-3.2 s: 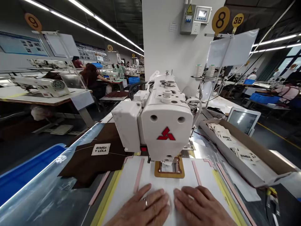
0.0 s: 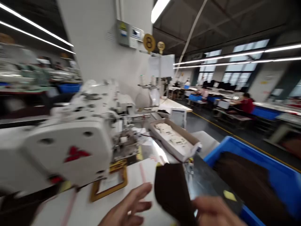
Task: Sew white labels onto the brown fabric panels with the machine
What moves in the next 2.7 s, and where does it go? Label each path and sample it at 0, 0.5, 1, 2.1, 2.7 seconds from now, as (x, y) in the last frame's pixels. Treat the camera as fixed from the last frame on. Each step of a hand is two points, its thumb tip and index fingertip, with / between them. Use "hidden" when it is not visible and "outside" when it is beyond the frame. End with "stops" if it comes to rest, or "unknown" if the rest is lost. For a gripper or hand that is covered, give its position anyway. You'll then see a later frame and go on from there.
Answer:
brown fabric panel: (173, 191) (139, 222) outside (104, 215) (109, 213)

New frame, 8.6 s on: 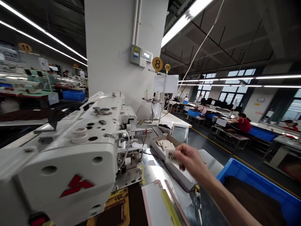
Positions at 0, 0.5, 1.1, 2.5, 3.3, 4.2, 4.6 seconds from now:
brown fabric panel: (127, 212) (127, 212) outside outside outside outside outside
white BIMBA Y LOLA label: (173, 157) outside outside outside stops
right hand: (171, 153)/(173, 159) outside (114, 214)/(112, 218) outside outside outside outside

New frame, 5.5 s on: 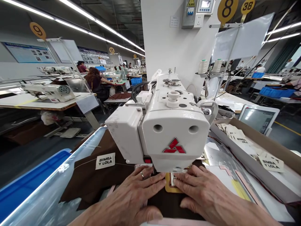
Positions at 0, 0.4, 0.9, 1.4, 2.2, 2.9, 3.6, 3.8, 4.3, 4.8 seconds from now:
brown fabric panel: (170, 196) (170, 197) (170, 197) (168, 198) (169, 185) (166, 195) (162, 200) (161, 200) (168, 198) (170, 197)
white BIMBA Y LOLA label: (178, 178) (177, 178) (177, 177) (177, 179) (174, 173) (169, 175) (163, 180) (163, 180) (168, 178) (169, 178)
left hand: (158, 217)/(168, 181) (159, 216)/(169, 180) (158, 215)/(168, 179) (156, 215)/(167, 181) (157, 192)/(168, 173) (143, 202)/(154, 181) (153, 202)/(158, 186) (155, 192)/(159, 189) (164, 199)/(170, 183) (163, 205)/(174, 182)
right hand: (180, 205)/(171, 184) (180, 205)/(169, 183) (179, 206)/(169, 182) (180, 206)/(169, 184) (178, 189)/(171, 177) (192, 198)/(184, 182) (175, 211)/(169, 193) (175, 210)/(169, 191) (172, 211)/(169, 190) (174, 205)/(171, 189)

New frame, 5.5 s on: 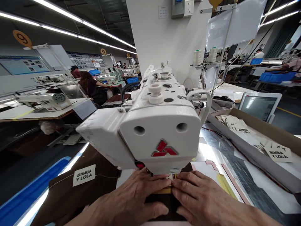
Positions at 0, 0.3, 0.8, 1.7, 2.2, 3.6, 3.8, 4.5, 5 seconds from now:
brown fabric panel: (167, 198) (169, 199) (169, 200) (166, 199) (165, 200) (171, 197) (172, 198) (172, 192) (170, 183)
white BIMBA Y LOLA label: (167, 180) (168, 180) (165, 181) (166, 180) (166, 180) (164, 181) (164, 180) (164, 176) (163, 172)
left hand: (163, 211)/(174, 186) (164, 206)/(175, 183) (163, 214)/(173, 181) (163, 214)/(173, 181) (164, 214)/(175, 180) (159, 214)/(173, 184) (159, 213)/(173, 185) (158, 201)/(173, 180) (158, 190)/(167, 172)
right hand: (175, 206)/(171, 192) (176, 205)/(171, 194) (179, 205)/(174, 198) (170, 211)/(168, 193) (171, 212)/(168, 195) (197, 199)/(188, 195) (198, 199)/(189, 195) (200, 199)/(192, 195) (202, 198)/(192, 195)

